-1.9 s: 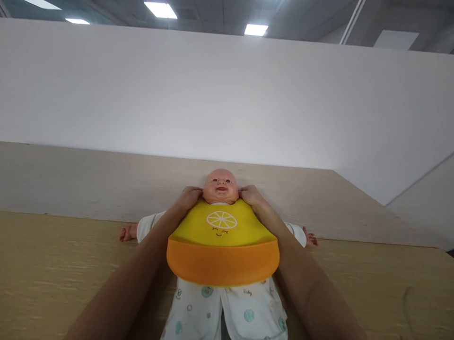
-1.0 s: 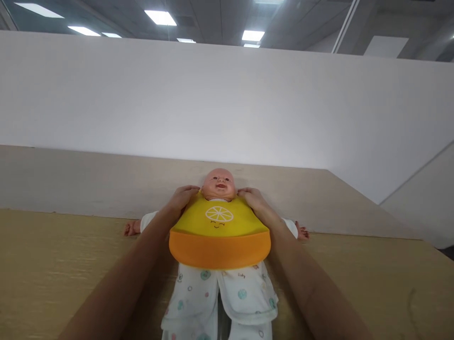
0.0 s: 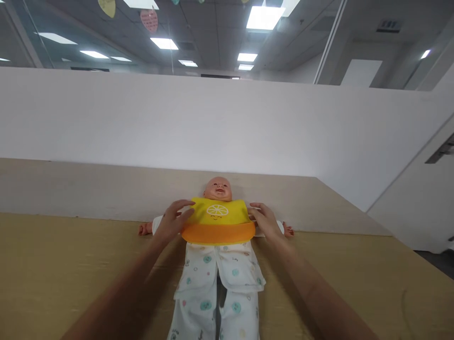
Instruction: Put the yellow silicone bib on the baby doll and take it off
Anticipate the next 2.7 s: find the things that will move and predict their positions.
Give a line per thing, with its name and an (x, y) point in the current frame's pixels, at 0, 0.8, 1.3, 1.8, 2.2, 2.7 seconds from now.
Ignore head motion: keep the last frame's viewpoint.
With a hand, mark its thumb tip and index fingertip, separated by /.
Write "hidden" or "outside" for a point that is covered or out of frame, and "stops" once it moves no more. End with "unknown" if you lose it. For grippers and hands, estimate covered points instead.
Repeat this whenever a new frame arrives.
left hand: (193, 212)/(194, 206) (173, 229)/(175, 220) (157, 227)/(156, 228) unknown
right hand: (248, 211)/(248, 206) (267, 224)/(267, 223) (274, 231)/(279, 239) (277, 252)/(276, 239) (254, 285)/(250, 261) (257, 285)/(253, 264)

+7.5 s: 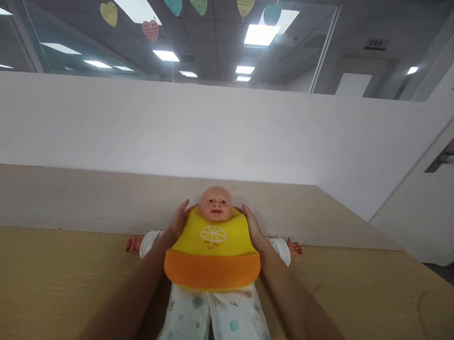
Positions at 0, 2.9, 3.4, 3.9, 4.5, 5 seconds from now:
yellow silicone bib with orange pocket: (212, 248) outside outside outside outside outside
baby doll in white pajamas: (212, 279) outside hidden hidden hidden hidden
left hand: (193, 201)/(206, 205) outside outside outside/(196, 335) outside/(192, 329) outside/(189, 333)

